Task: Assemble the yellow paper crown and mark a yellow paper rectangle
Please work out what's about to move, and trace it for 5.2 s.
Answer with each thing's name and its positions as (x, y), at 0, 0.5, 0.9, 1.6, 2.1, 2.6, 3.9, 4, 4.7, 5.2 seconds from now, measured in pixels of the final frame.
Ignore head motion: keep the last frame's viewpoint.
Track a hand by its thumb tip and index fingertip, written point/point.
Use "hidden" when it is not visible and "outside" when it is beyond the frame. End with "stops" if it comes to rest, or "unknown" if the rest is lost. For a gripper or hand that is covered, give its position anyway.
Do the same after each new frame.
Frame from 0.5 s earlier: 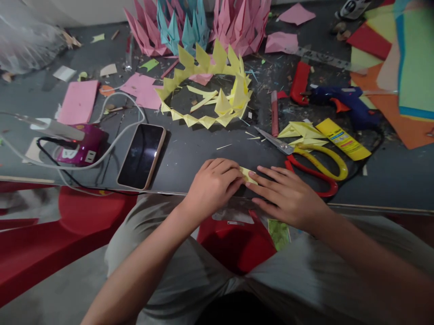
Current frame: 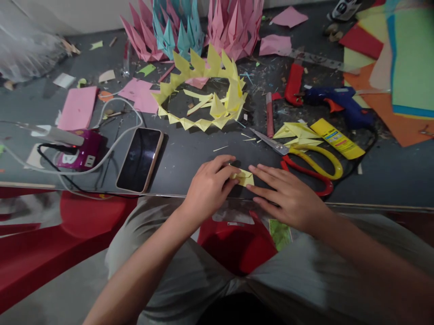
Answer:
folded yellow paper piece: (243, 178) (243, 182) (242, 187) (229, 153) (227, 151) (228, 151) (226, 150) (224, 150) (220, 146) (240, 152)
left hand: (236, 178)/(238, 175) (240, 187)/(240, 188) (240, 192)/(240, 194) (229, 158)/(229, 160) (233, 167)/(229, 163) (232, 169)/(231, 163) (243, 179)/(235, 166) (242, 176)/(233, 171) (232, 169)/(231, 163) (239, 153)/(244, 151)
right hand: (258, 196)/(248, 186) (260, 183)/(248, 181) (257, 187)/(245, 189) (233, 155)/(232, 156) (232, 151)/(232, 154) (233, 155)/(233, 158) (229, 150)/(232, 149) (227, 150)/(226, 149) (229, 150)/(216, 147) unknown

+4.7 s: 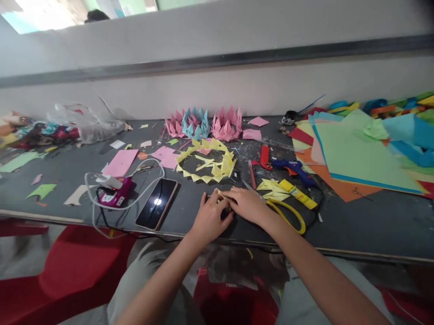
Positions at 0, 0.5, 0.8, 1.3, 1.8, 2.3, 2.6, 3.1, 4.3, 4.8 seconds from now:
folded yellow paper piece: (221, 195) (235, 200) stops
yellow paper crown: (205, 162) (205, 162) (206, 162) (208, 163) (209, 169) (210, 161) (205, 162) (219, 167) (204, 168) (207, 173)
blue hot glue gun: (294, 169) (294, 169) (294, 169) (291, 168) (321, 153) (339, 144) (320, 154) (256, 188) (307, 165) (313, 164)
left hand: (230, 213)/(229, 209) (234, 201)/(237, 200) (191, 169)/(191, 167) (189, 176)/(180, 162) (189, 161)/(182, 157) (179, 139)/(179, 136) (178, 150)/(171, 144) (204, 175)/(195, 161) (177, 158)/(176, 164) (177, 167)/(170, 161)

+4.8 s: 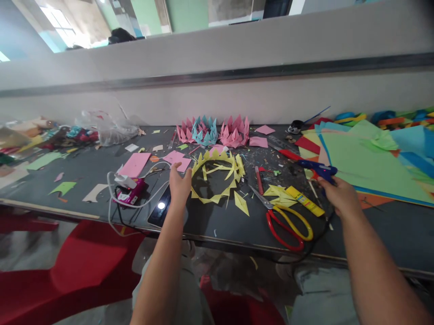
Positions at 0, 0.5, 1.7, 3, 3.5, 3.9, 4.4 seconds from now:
yellow paper crown: (216, 176) (216, 175) (223, 178) (235, 169) stops
blue hot glue gun: (321, 171) (332, 179) stops
left hand: (189, 169)/(183, 163) (225, 199)/(222, 193) (228, 198)/(233, 198) (236, 192)/(239, 187) (236, 188)/(237, 188) (236, 190)/(232, 183) (239, 185)/(239, 186)
right hand: (319, 178)/(318, 181) (330, 183)/(337, 190) (243, 201)/(236, 194) (242, 190)/(239, 184) (242, 190)/(238, 186) stops

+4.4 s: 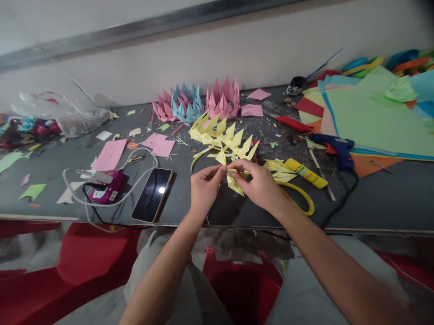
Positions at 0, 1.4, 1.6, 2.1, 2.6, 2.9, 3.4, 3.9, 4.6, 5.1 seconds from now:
left hand: (227, 167)/(227, 168) (227, 171)/(227, 176) (227, 170)/(227, 176) (231, 171)/(227, 177) (230, 170)/(228, 177) (229, 171)/(227, 178) (231, 171)/(227, 179) (231, 175)/(227, 182) (230, 173)/(227, 181) (231, 169)/(228, 177)
right hand: (233, 173)/(228, 171) (237, 172)/(232, 168) (237, 171)/(233, 168) (233, 174)/(231, 173) (234, 177)/(232, 180) (231, 175)/(228, 169) (236, 173)/(232, 166) stops

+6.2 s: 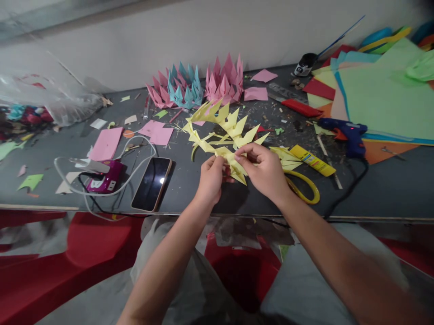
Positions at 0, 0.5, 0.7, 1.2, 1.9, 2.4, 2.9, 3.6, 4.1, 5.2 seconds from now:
left hand: (227, 159)/(225, 164) (227, 151)/(225, 158) (229, 153)/(226, 159) (225, 154)/(224, 157) (228, 152)/(223, 155) (231, 153)/(225, 150) (231, 151)/(223, 147) (228, 152)/(223, 150) (230, 154)/(222, 149) (237, 158)/(234, 156)
right hand: (237, 157)/(236, 158) (238, 159)/(228, 158) (235, 161)/(228, 157) (233, 159)/(229, 159) (236, 158)/(228, 154) (239, 157)/(231, 155) (238, 160)/(230, 158) (239, 161)/(233, 167) (241, 163)/(234, 166) (242, 162)/(238, 166)

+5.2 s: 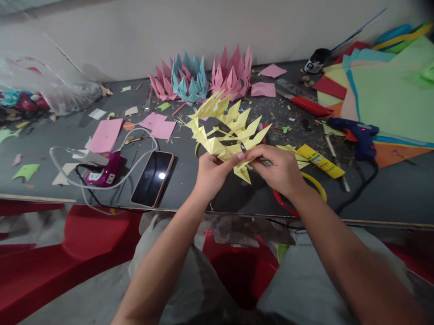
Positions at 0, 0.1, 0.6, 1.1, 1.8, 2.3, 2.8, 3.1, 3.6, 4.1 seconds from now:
yellow paper crown: (227, 128) (222, 127) (230, 128) (220, 128) (218, 140) (230, 131) (234, 130) (234, 133) (231, 131) (232, 130)
left hand: (245, 154)/(240, 152) (240, 153)/(237, 153) (240, 152)/(237, 153) (213, 137)/(211, 139) (235, 147)/(244, 154) (220, 139)/(220, 147) (236, 147)/(236, 149) (240, 149)/(239, 153) (237, 149)/(241, 159) (241, 156)/(233, 162)
right hand: (248, 159)/(244, 163) (247, 160)/(243, 163) (241, 160)/(242, 159) (253, 151)/(254, 152) (244, 153)/(241, 148) (262, 146)/(264, 141) (252, 155)/(254, 152) (257, 148)/(259, 151) (252, 153)/(251, 159) (246, 163)/(245, 170)

